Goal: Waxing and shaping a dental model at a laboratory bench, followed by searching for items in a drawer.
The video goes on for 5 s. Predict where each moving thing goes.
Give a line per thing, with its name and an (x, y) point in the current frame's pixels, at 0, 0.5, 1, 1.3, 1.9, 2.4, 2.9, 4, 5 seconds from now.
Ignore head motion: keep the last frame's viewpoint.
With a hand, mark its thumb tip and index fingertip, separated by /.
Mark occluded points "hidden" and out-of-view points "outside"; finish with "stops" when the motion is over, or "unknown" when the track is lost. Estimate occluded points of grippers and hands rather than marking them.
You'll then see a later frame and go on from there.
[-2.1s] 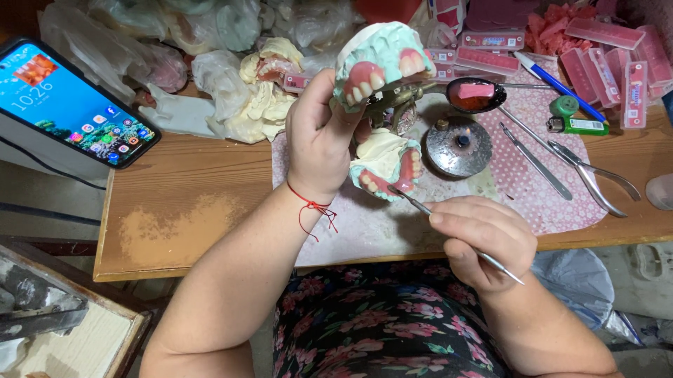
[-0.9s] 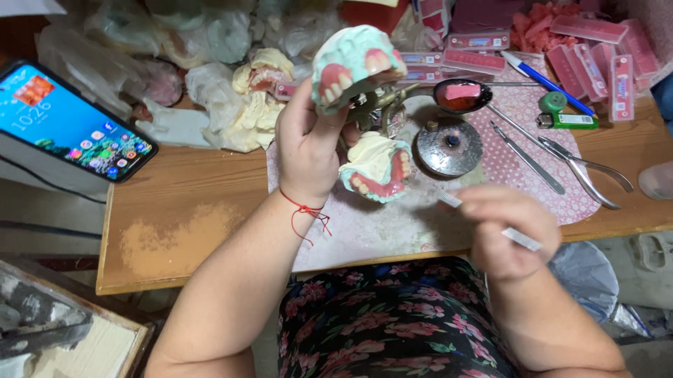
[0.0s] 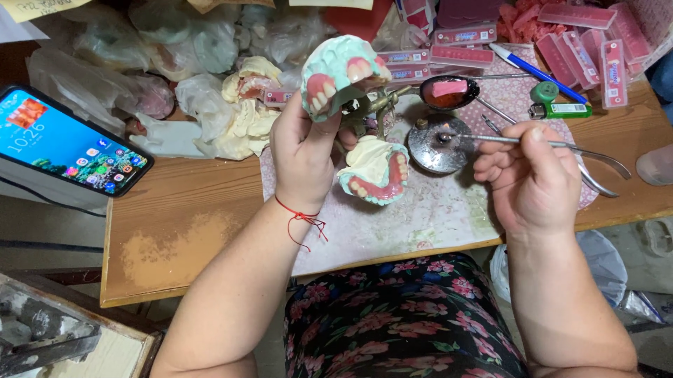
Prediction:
pointed metal wax carver: (505, 140) (458, 188) (465, 191) (459, 191) (470, 191) (463, 213) (453, 224) (451, 223) (430, 233)
left hand: (334, 104)/(339, 104) (337, 107)/(345, 95) (336, 103)/(342, 88) (336, 103)/(343, 90) (335, 103)/(344, 96) (335, 102)/(346, 88) (334, 103)/(342, 84) (333, 103)/(344, 101) (333, 98)/(338, 110)
right hand: (530, 131)/(506, 132) (469, 183)/(450, 183) (475, 187)/(457, 186) (468, 188)/(453, 186) (481, 188)/(463, 187) (469, 216)/(448, 204) (457, 230)/(438, 214) (449, 229)/(434, 213) (426, 247)/(408, 219)

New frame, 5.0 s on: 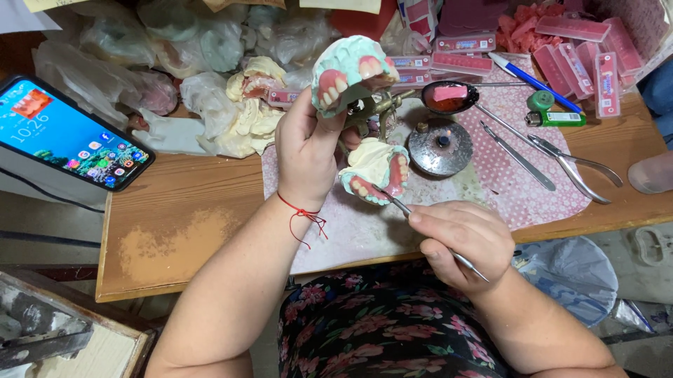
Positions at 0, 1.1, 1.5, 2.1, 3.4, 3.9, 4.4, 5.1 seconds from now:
articulator with upper and lower dental models: (368, 119) (380, 153) (373, 162) (363, 160) (370, 150) (365, 153) (361, 152) (360, 152)
pointed metal wax carver: (431, 233) (546, 138) (538, 153) (500, 177) (506, 181) stops
long thin metal spatula: (509, 128) (509, 128) (509, 128) (509, 128) (573, 145) (508, 190) (398, 168) (342, 160)
left hand: (339, 98)/(343, 111) (366, 130)/(370, 139) (366, 140)/(370, 148) (357, 142)/(367, 135) (364, 138)/(352, 120) (384, 245)/(332, 181) (364, 229)/(325, 180) (364, 224)/(315, 179)
right hand: (426, 247)/(409, 220) (542, 133)/(539, 130) (544, 230)/(532, 144) (502, 183)/(497, 175) (567, 142)/(563, 133) (449, 199)/(464, 188) (371, 196)/(379, 184) (353, 199)/(356, 188)

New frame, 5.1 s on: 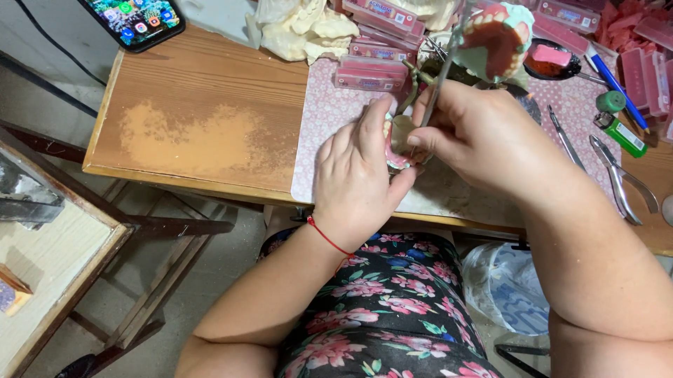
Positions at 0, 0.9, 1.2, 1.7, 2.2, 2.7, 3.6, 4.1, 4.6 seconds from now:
articulator with upper and lower dental models: (442, 86) (443, 87) (445, 89) (449, 87) (455, 84) stops
pointed metal wax carver: (562, 171) (562, 171) (562, 171) (562, 171) (562, 171) (562, 169) (594, 147) (581, 151) (580, 153)
long thin metal spatula: (442, 79) (417, 104) (482, 174) (653, 181) (613, 119) (618, 124) stops
left hand: (409, 171)/(384, 100) (404, 172)/(379, 101) (405, 173)/(382, 104) (428, 167)/(415, 153) (436, 156)/(416, 167) (428, 154)/(406, 166) (315, 113)/(310, 113) (344, 116)/(353, 112) (417, 171)/(412, 146)
right hand: (413, 138)/(422, 127) (408, 154)/(411, 145) (417, 176)/(419, 169) (581, 164)/(590, 164) (600, 144)/(608, 134) (563, 167)/(571, 162) (582, 137)/(578, 123) (578, 141)/(569, 131) (577, 143)/(560, 128)

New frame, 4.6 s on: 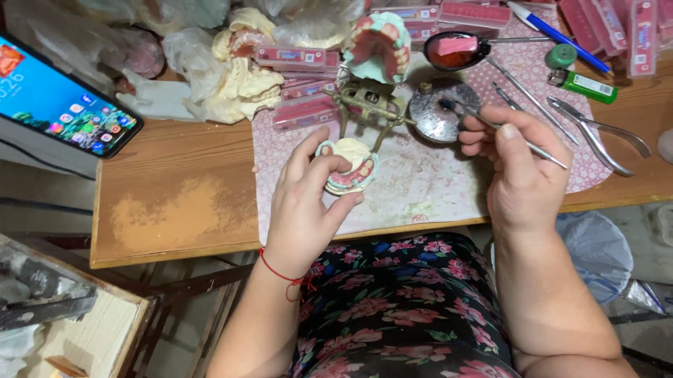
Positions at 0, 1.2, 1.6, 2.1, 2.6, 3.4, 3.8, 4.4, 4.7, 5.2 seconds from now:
articulator with upper and lower dental models: (365, 105) (361, 111) (363, 111) (359, 111) (364, 113) (363, 115) (362, 112) (363, 119) stops
pointed metal wax carver: (508, 134) (413, 217) (410, 221) (395, 229) (386, 234) (409, 197) (389, 170) (542, 29) (575, 77) (512, 136)
left hand: (359, 194)/(347, 173) (358, 195)/(352, 176) (356, 196)/(352, 177) (355, 197)/(352, 177) (353, 199)/(350, 179) (354, 202)/(340, 175) (355, 203)/(335, 175) (358, 205)/(337, 183) (367, 210)/(328, 145) (359, 142)/(321, 90)
right hand: (502, 125)/(488, 112) (384, 209)/(403, 214) (382, 210)/(402, 218) (375, 217)/(391, 223) (373, 219)/(387, 229) (372, 198)/(372, 180) (360, 172)/(374, 172) (492, 27)/(525, 28) (585, 99)/(599, 12) (511, 141)/(509, 131)

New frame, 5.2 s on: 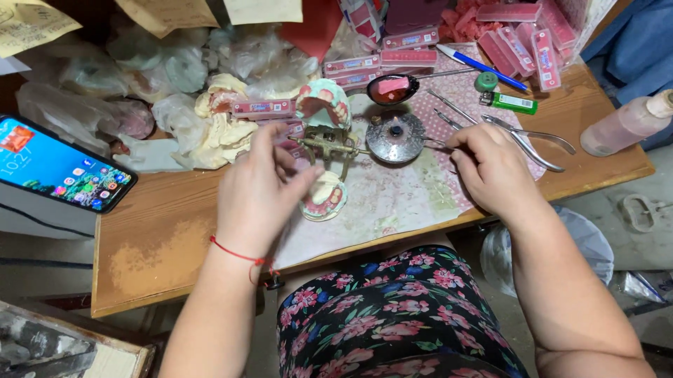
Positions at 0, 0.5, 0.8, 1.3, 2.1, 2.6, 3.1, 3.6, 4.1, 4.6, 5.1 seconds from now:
articulator with upper and lower dental models: (326, 147) (319, 156) (317, 149) (307, 126) (307, 125) (316, 144) (323, 146) (321, 142) (313, 130) (310, 131) (315, 134)
flat steel scalpel: (450, 122) (450, 122) (450, 122) (450, 122) (450, 122) (450, 122) (450, 122) (462, 133) (437, 152) (401, 179) (358, 185)
translucent plastic bottle torch: (626, 126) (626, 126) (623, 131) (394, 217) (393, 213) (627, 125) (600, 131) stops
left hand: (323, 168)/(287, 130) (324, 138)/(311, 110) (324, 127)/(306, 98) (298, 100)/(263, 70) (302, 97)/(268, 65) (320, 127)/(309, 99) (326, 126)/(307, 97) (338, 127)/(317, 97) (317, 98)/(293, 85) (314, 97)/(293, 82) (326, 105)/(291, 70)
right hand: (456, 153)/(453, 145) (630, 131)/outside (589, 138)/(650, 127) (375, 248)/(393, 192) (370, 236)/(391, 190) (605, 133)/(644, 115) (494, 142)/(495, 140) (486, 139)/(486, 131) (460, 169)/(446, 152) (398, 191)/(400, 175) (362, 182)/(349, 174)

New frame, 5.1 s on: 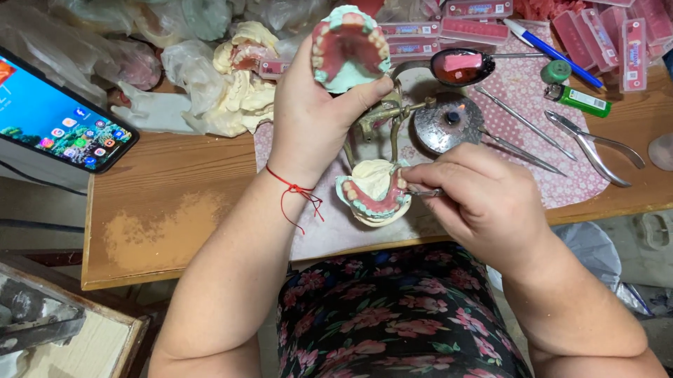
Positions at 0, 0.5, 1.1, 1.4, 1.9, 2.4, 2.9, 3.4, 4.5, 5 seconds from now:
flat steel scalpel: (429, 192) (418, 198) (411, 189) (536, 93) (564, 24) (554, 129) (401, 198) (398, 195) (399, 193) (426, 198)
left hand: (390, 83)/(353, 32) (391, 89)/(365, 33) (397, 94)/(378, 46) (401, 91)/(374, 38) (395, 105)/(374, 65) (397, 111)/(376, 59) (400, 104)/(377, 59) (394, 101)/(374, 65) (400, 103)/(365, 71) (402, 106)/(380, 61)
right hand: (422, 184)/(408, 172) (412, 185)/(403, 176) (418, 178)/(408, 170) (529, 108)/(523, 112) (504, 36)/(519, 31) (554, 136)/(552, 115) (415, 209)/(403, 198) (418, 204)/(401, 195) (411, 206)/(394, 193) (432, 200)/(413, 196)

